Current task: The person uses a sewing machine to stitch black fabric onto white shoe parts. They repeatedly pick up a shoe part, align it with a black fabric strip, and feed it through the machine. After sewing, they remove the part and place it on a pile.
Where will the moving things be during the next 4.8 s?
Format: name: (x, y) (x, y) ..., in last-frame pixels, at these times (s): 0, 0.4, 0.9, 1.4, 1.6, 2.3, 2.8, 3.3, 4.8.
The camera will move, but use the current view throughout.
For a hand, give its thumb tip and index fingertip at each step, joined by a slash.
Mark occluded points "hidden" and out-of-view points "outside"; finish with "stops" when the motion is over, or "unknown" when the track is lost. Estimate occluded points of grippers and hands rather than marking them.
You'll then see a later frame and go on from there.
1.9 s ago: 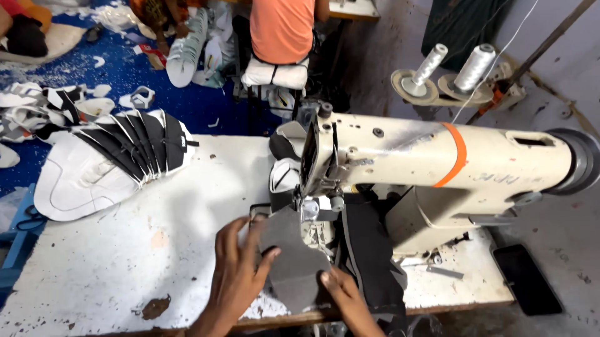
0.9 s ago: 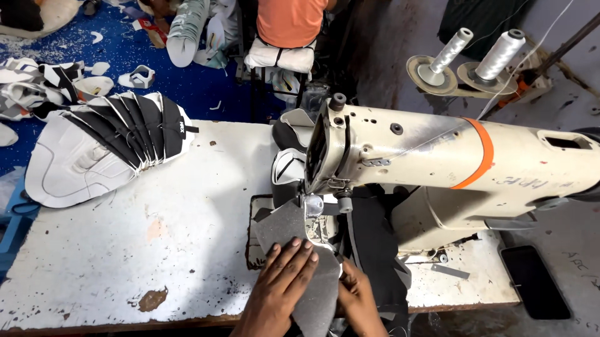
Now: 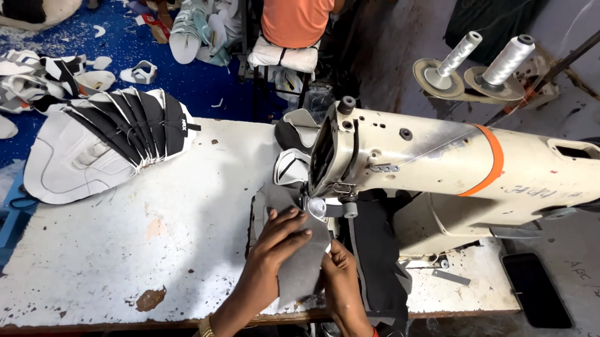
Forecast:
black and white shoe upper with grey lining: (294, 245) (289, 243) (270, 235) (266, 213) (265, 216) (270, 222) (283, 231) (289, 248) (287, 236)
left hand: (281, 248)/(309, 233) (285, 241)/(302, 233) (279, 232)/(286, 222) (270, 227)/(282, 207) (267, 236)/(280, 207) (272, 253)/(283, 211) (274, 224)/(293, 227) (284, 235)/(296, 223) (296, 281)/(301, 252)
right hand: (319, 249)/(310, 244) (309, 255)/(297, 249) (285, 248)/(287, 255) (272, 229)/(270, 232) (271, 231)/(275, 232) (272, 234)/(275, 230) (285, 253)/(282, 245) (305, 265)/(329, 222) (296, 256)/(293, 265)

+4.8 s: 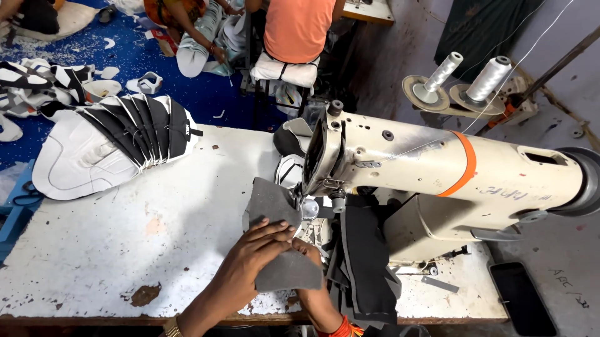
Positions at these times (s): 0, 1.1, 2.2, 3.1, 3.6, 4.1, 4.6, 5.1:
black and white shoe upper with grey lining: (279, 229) (278, 228) (287, 214) (279, 208) (279, 200) (273, 191) (266, 223) (265, 223)
left hand: (286, 271)/(292, 243) (289, 256)/(297, 226) (270, 237)/(293, 222) (282, 241)/(288, 232) (279, 228)/(287, 220) (275, 216)/(281, 210) (283, 226)/(286, 218) (284, 214)/(282, 206)
right hand: (287, 249)/(284, 258) (305, 245)/(295, 238) (305, 229)/(303, 220) (284, 247)/(289, 257) (278, 235)/(281, 251) (277, 225)/(267, 231) (290, 236)/(282, 235) (296, 227)/(296, 225)

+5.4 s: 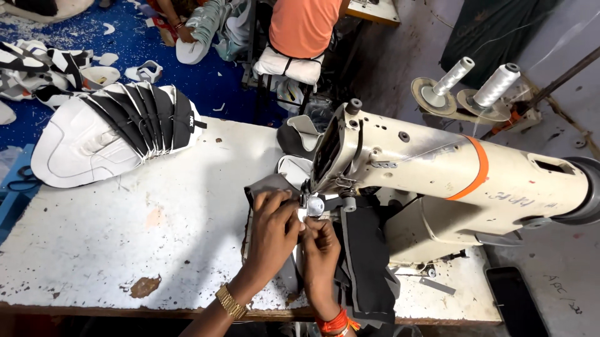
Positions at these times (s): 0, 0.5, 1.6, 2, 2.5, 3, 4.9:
black and white shoe upper with grey lining: (277, 220) (283, 225) (285, 160) (281, 180) (293, 168) stops
left hand: (294, 216)/(294, 206) (294, 216)/(291, 202) (278, 192)/(306, 159) (281, 221)/(273, 183) (296, 266)/(289, 234) (357, 310)/(371, 301) (137, 154)/(131, 154)
right hand: (305, 228)/(305, 226) (406, 240)/(406, 227) (571, 151)/(561, 153) (523, 238)/(522, 229) (370, 314)/(370, 286) (373, 320)/(373, 289) unknown

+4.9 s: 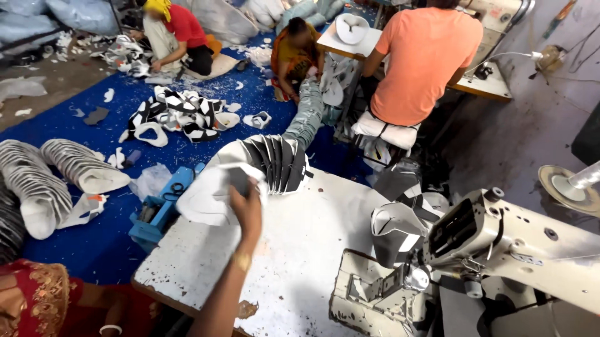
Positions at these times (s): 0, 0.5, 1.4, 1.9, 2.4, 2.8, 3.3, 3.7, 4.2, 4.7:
black and white shoe upper: (223, 192) (327, 287) (339, 282) (368, 288) (369, 291) (371, 269) (382, 247) (387, 245) (389, 242) (391, 243)
dark grey fabric lining piece: hidden hidden outside outside outside outside (359, 297) (359, 294) stops
left hand: (259, 183)/(253, 182) (335, 290)/(320, 266) (347, 314)/(347, 293) (348, 317)/(355, 303) outside/(369, 316) (370, 314)/(364, 287) (378, 271)/(384, 249) (385, 267)/(390, 235) (379, 263)/(388, 234) (384, 265)/(391, 236)

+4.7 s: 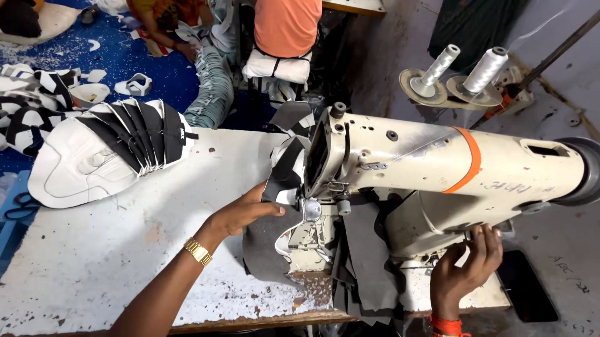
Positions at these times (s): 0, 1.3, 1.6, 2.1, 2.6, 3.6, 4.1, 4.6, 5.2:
black and white shoe upper: (286, 187) (266, 186) (264, 191) (269, 190) (262, 212) (304, 246) (308, 240) (315, 246) (286, 238)
dark grey fabric lining piece: (268, 242) (281, 245) (291, 242) (286, 246) (299, 255) (294, 266) (296, 263) (290, 251) (258, 235)
left hand: (281, 211)/(287, 180) (276, 213)/(270, 184) (283, 218)/(273, 192) (288, 235)/(264, 211) (278, 239)/(270, 226) (291, 290)/(311, 261) (295, 279)/(311, 252) (281, 257)/(298, 232) (269, 236)/(275, 226)
right hand: (464, 246)/(475, 226) (570, 137)/(554, 151) (550, 208)/(537, 202) (554, 205)/(557, 197) (338, 242)/(322, 231) (327, 284)/(322, 264) (322, 269)/(318, 255) (312, 251)/(304, 249) (275, 240)/(270, 247)

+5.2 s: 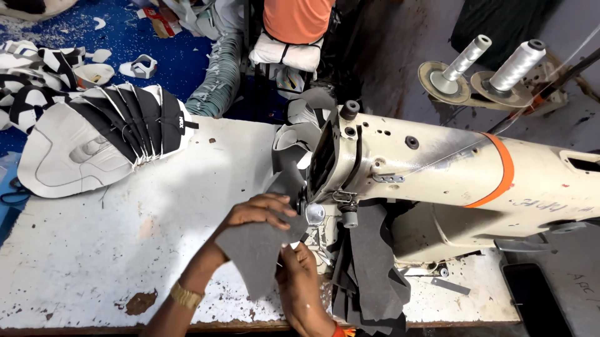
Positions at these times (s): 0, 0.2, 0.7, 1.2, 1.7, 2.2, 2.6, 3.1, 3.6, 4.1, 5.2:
black and white shoe upper: (298, 242) (288, 239) (286, 232) (290, 237) (289, 270) (285, 280) (284, 273) (291, 274) (298, 275) hidden (297, 252)
dark grey fabric lining piece: (267, 239) (262, 226) (259, 222) (279, 222) (274, 222) (283, 222) (286, 234) (285, 242) (292, 236) (299, 241) (292, 215)
left hand: (280, 242)/(286, 231) (274, 227)/(282, 220) (272, 234)/(276, 222) (272, 259)/(291, 235) (282, 245)/(290, 232) (291, 241)/(304, 217) (287, 267)/(297, 251) (277, 273)/(300, 242) (286, 272)/(296, 242) (297, 276)/(306, 241) (287, 240)/(298, 234)
right hand: (286, 244)/(279, 251) (280, 236)/(278, 252) (281, 230)/(268, 236) (274, 259)/(272, 252) (294, 269)/(326, 222) (294, 268)/(309, 228) (291, 267)/(304, 243) (290, 255)/(281, 259) (298, 247)/(292, 242) (324, 249)/(317, 237) (302, 256)/(308, 243)

